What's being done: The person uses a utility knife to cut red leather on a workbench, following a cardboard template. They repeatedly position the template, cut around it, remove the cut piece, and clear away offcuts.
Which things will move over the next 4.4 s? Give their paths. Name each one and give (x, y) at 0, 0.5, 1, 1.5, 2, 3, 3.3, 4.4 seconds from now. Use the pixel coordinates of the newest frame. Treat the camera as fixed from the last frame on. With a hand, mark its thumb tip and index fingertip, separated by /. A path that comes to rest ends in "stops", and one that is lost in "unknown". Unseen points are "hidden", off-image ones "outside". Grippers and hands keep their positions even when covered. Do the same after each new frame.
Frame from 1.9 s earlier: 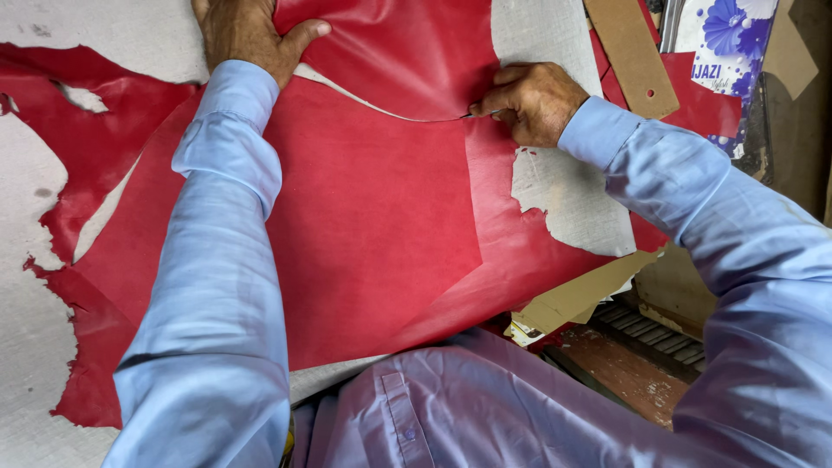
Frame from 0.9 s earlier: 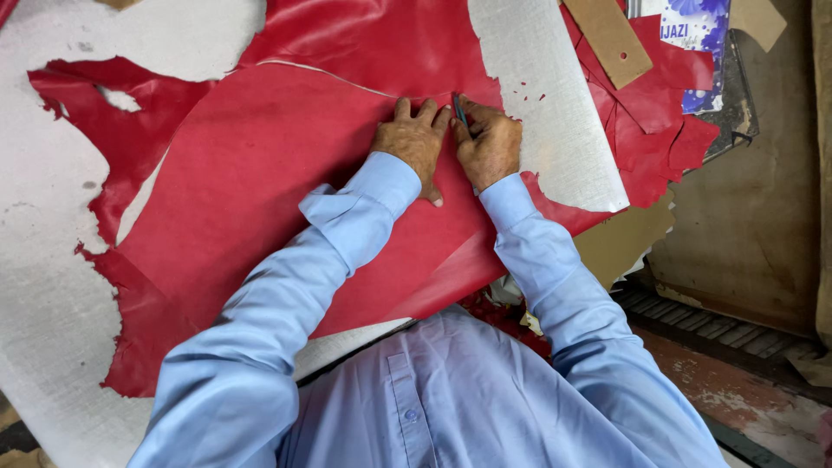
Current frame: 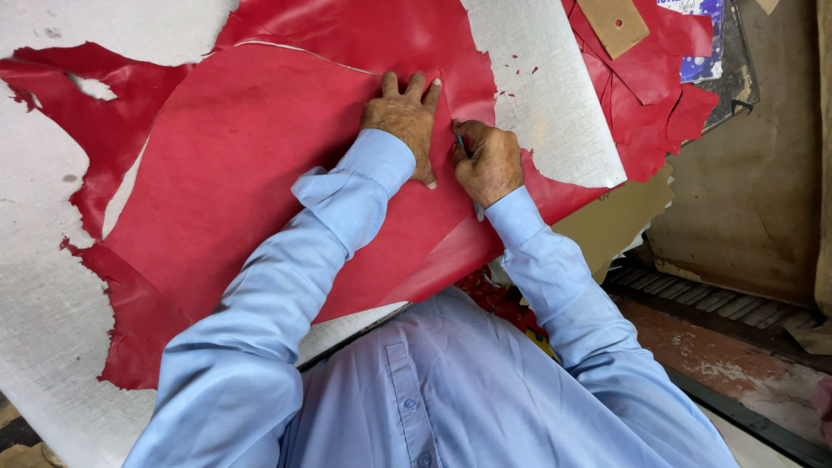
teal utility knife: (463, 147) (471, 177) (475, 188) (484, 213) (494, 208) (406, 298) (389, 314) (407, 267)
left hand: (427, 191)/(434, 77) (443, 192)/(448, 104) (450, 205)/(445, 131) (451, 205)/(445, 131) (419, 313)/(387, 291) outside (325, 372)/(306, 356) (362, 329)/(323, 323)
right hand: (459, 149)/(457, 125) (468, 174)/(466, 151) (473, 190)/(471, 167) (483, 219)/(480, 194) (489, 217)/(489, 199) (405, 305)/(391, 291) (400, 307)/(380, 315) (406, 284)/(379, 286)

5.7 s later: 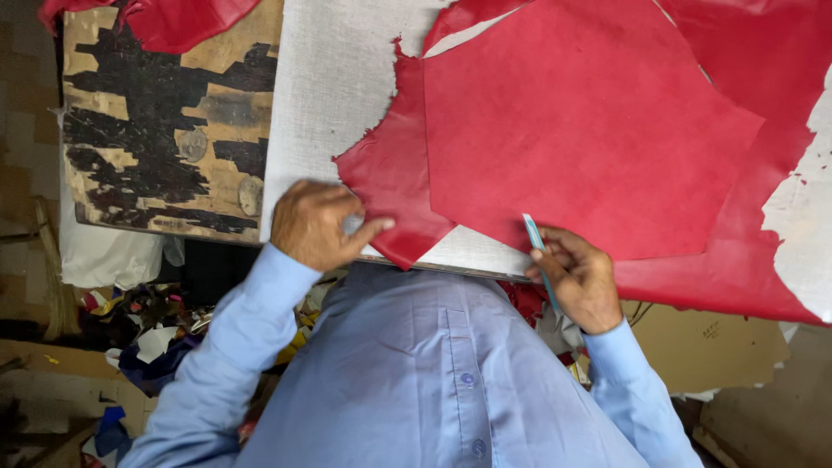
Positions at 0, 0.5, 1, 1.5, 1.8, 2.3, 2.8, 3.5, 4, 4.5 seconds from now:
teal utility knife: (539, 254) (440, 88) (469, 105) (456, 98) (435, 84) (435, 90) (431, 147) (436, 226) (459, 234) (444, 217)
small red leather offcut with hole: (403, 117) (411, 130) (407, 117) (415, 115) (405, 113) (400, 123) (400, 123) (398, 150) (369, 178) (382, 214)
left hand: (388, 226)/(363, 209) (421, 86)/(467, 47) (414, 64)/(441, 35) (417, 58)/(424, 33) (427, 55)/(445, 38) (432, 76)/(467, 58) (429, 71)/(462, 68) (387, 92)/(405, 95) (371, 86)/(391, 83) (421, 195)/(435, 173)
right hand: (537, 250)/(537, 228) (435, 93)/(442, 57) (468, 111)/(477, 88) (452, 104)/(461, 78) (431, 96)/(438, 63) (433, 95)/(432, 66) (429, 154)/(432, 125) (433, 230)/(437, 203) (463, 248)/(451, 223) (454, 225)/(437, 209)

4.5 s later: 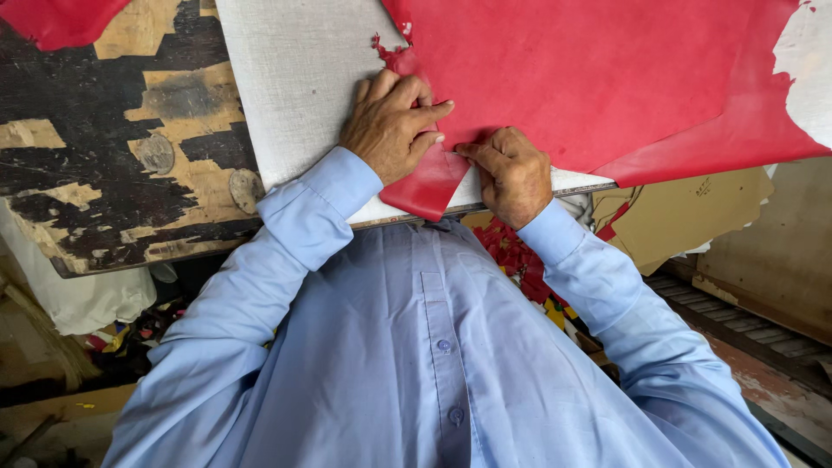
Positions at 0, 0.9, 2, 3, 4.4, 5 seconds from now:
teal utility knife: (471, 156) (676, 133) (696, 132) (689, 129) (670, 93) (782, 73)
matte red leather panel: (572, 65) (606, 16) (565, 27) outside (632, 83) (696, 127)
small red leather offcut with hole: (416, 169) outside stops
large ragged red leather remnant: (754, 104) (754, 104) (754, 104) (754, 104) outside outside
left hand: (440, 138)/(450, 110) (458, 69)/(457, 30) (423, 1)/outside outside (545, 134)/(559, 90) (568, 198)/(609, 188)
right hand: (482, 161)/(463, 148) (649, 143)/(660, 117) (682, 120)/(713, 87) (683, 127)/(706, 88) (652, 127)/(636, 105) (781, 179)/(694, 22)

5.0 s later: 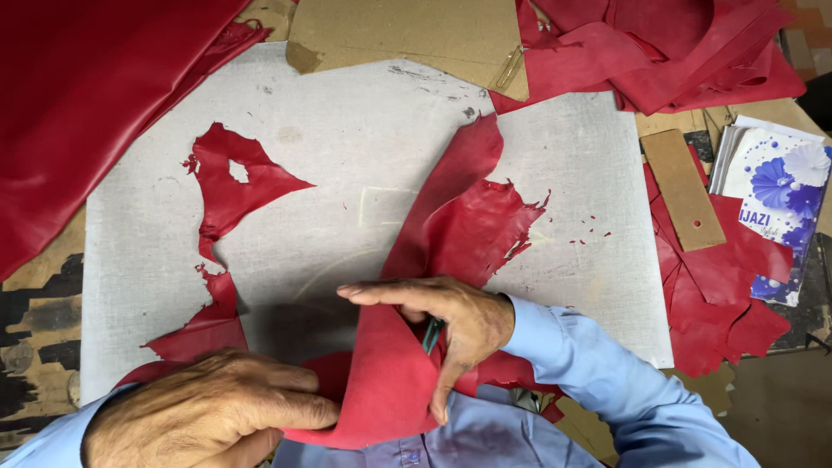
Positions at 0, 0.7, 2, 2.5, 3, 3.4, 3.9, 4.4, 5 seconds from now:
teal utility knife: (432, 334) (451, 296) (458, 244) (511, 276) (512, 275) (506, 265) (498, 249) (270, 162) (340, 198)
matte red leather panel: (377, 377) (261, 238) (337, 174) (427, 111) (667, 36) (686, 63) hidden hidden hidden
small red leather offcut with hole: (227, 205) (227, 205) (227, 205) (227, 205) (227, 205) (227, 205) (203, 255) (166, 266) (216, 235)
large ragged red leather remnant: (462, 227) (462, 227) (463, 249) (438, 248) (440, 261) (446, 244) (457, 241) (435, 253) (435, 253)
left hand: (267, 445)/(325, 427) (200, 234)/(229, 184) (209, 100)/(214, 109) outside/(409, 0) (595, 46)/outside (264, 254)/(222, 227) (220, 355)/(130, 350) (200, 371)/(176, 359) (217, 260)/(217, 230)
right hand: (448, 420)/(359, 305) (418, 334)/(399, 252) (415, 262)/(409, 250) (443, 271)/(452, 264) (442, 275)/(455, 273) (455, 264)/(466, 241) (455, 257)/(457, 237) (251, 183)/(267, 152) (314, 213)/(318, 201)

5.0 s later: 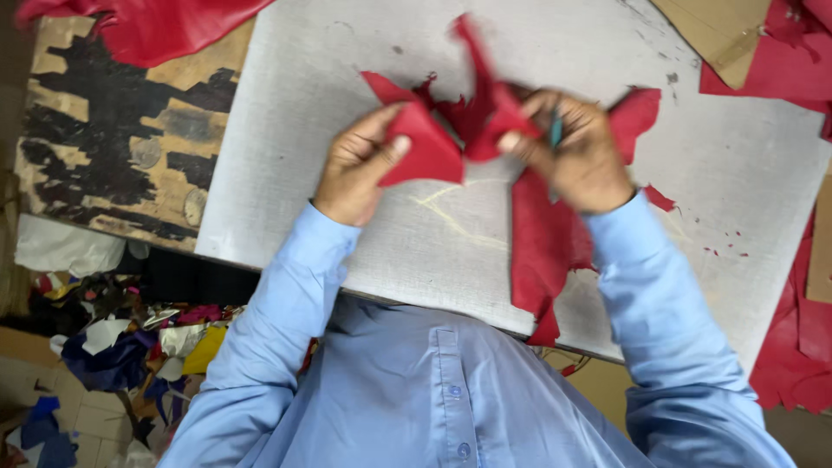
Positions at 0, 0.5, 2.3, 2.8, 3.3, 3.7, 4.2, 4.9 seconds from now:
teal utility knife: (555, 130) (773, 349) hidden (717, 114) (649, 65) (582, 225) (724, 295) (770, 272)
small red leather offcut with hole: (455, 124) (687, 297) hidden hidden hidden hidden hidden hidden
large ragged red leather remnant: (553, 227) (553, 227) (643, 175) (624, 190) (611, 163) (584, 173) (586, 191) (572, 222)
left hand: (407, 143)/(416, 110) (571, 262)/(581, 239) (337, 225)/(339, 165) (344, 233)/(340, 158) (343, 226)/(343, 184) (376, 182)/(361, 155) (502, 136)/(472, 105) (488, 207)/(476, 157)
right hand: (515, 134)/(529, 123) (673, 316)/(697, 311) unknown

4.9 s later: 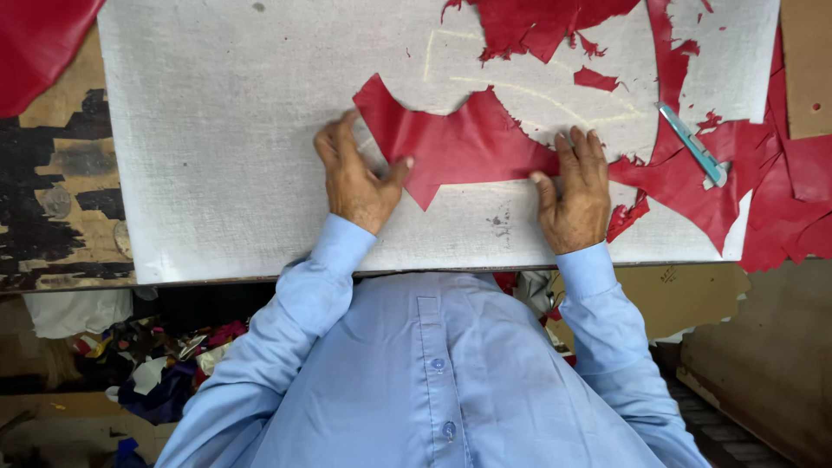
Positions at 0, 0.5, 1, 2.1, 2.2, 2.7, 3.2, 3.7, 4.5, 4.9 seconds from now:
teal utility knife: (693, 144) (693, 144) (693, 144) (693, 144) (693, 144) (693, 144) (693, 144) (693, 144) (714, 104) (384, 60)
large ragged red leather remnant: (481, 143) (464, 135) (581, 136) (496, 119) stops
rectangular cardboard template with hole: (809, 68) (809, 68) (809, 68) outside (826, 43) (463, 138) (472, 130) (466, 130) (438, 134) (439, 144)
left hand: (400, 154)/(362, 105) (377, 102)/(370, 81) (411, 98)/(401, 85) (395, 160)/(398, 151) (394, 156)/(396, 139) (396, 165)/(395, 138) (401, 157)/(399, 146) (398, 153)/(395, 145) (432, 176)/(442, 151) (432, 173)/(432, 154)
right hand: (524, 177)/(557, 135) (478, 225)/(526, 136) (370, 244)/(399, 135) (829, 94)/outside (801, 103)/(828, 94) (504, 157)/(536, 135) (519, 163)/(526, 149) (511, 166)/(519, 156) (718, 92)/(720, 72) (406, 136)/(373, 137)

